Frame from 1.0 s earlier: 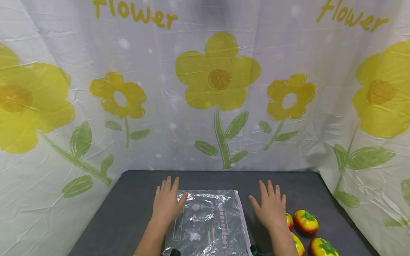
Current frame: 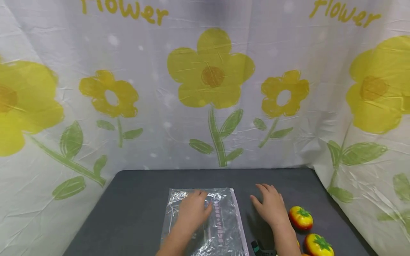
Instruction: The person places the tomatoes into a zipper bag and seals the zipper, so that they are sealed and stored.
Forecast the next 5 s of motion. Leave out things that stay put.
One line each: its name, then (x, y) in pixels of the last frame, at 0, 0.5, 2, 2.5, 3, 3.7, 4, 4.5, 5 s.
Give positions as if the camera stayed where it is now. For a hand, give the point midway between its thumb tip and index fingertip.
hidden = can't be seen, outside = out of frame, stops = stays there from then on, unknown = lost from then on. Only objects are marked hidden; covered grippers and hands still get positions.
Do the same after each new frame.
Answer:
clear zipper bag: (204, 222) (204, 222) (201, 220) (200, 220) (200, 221) (197, 218) (194, 218) stops
left hand: (206, 197) (222, 204) (237, 224) (238, 226) (237, 222) (228, 214) (225, 210) (221, 208) (216, 208)
right hand: (251, 190) (251, 190) (252, 190) (252, 191) (248, 191) (237, 204) (234, 211) (232, 214) (233, 215)

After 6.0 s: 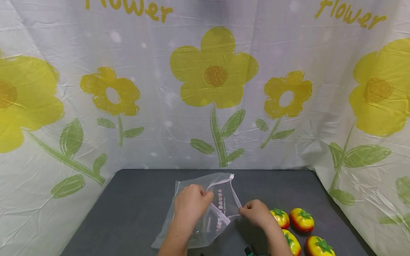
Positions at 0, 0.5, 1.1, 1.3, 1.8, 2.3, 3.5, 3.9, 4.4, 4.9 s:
yellow-red tomato: (279, 219) (279, 219) (279, 219) (279, 219) (279, 219) (275, 219) (271, 217) (269, 210) (264, 206) (255, 204)
left hand: (200, 199) (207, 199) stops
right hand: (239, 214) (237, 208) (251, 205) (259, 205) (273, 209) (274, 213) (269, 212) (267, 207) (262, 202) (254, 198)

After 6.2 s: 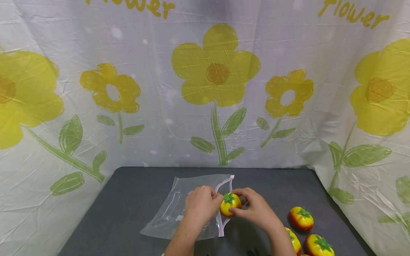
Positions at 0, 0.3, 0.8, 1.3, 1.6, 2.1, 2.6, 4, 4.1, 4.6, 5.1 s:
yellow-red tomato: (231, 205) (228, 206) (224, 208) (221, 207) stops
yellow-red tomato: (300, 218) (300, 218) (300, 218) (300, 218) (300, 218) (300, 218) (300, 218) (298, 217) (298, 216) (294, 210) (278, 203)
right hand: (226, 200) (223, 202) (219, 206) (228, 200) (239, 196) (256, 194) (278, 196) (295, 214) (295, 213) (291, 206) (276, 200)

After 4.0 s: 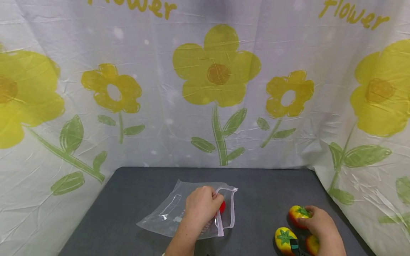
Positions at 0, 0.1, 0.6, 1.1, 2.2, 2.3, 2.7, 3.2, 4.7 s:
yellow-red tomato: (299, 217) (299, 216) (295, 210) (280, 202) (245, 205) (242, 206) (231, 209) (228, 209) (219, 217)
right hand: (295, 214) (295, 213) (291, 206) (276, 200) (243, 204) (239, 204) (230, 207) (225, 206) (223, 213)

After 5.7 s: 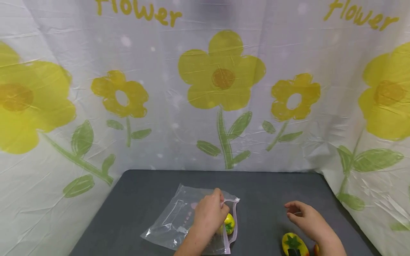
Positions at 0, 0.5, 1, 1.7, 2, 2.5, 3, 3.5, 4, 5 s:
yellow-red tomato: (317, 250) (317, 250) (313, 238) (309, 224) (283, 212) (254, 218) (244, 221) (238, 220) (230, 221) (220, 232)
right hand: (279, 211) (312, 230) unknown

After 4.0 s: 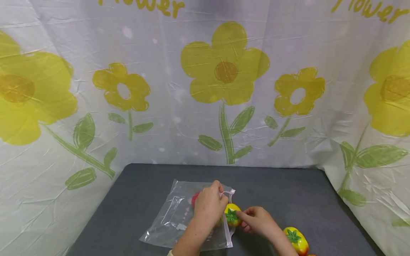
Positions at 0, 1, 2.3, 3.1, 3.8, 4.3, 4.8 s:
yellow-red tomato: (232, 215) (222, 226) stops
yellow-red tomato: (295, 241) (295, 241) (295, 241) (294, 241) (293, 241) (287, 229) (268, 216)
right hand: (235, 215) (227, 221) (263, 211) (290, 227) (287, 233) (281, 219) (266, 210)

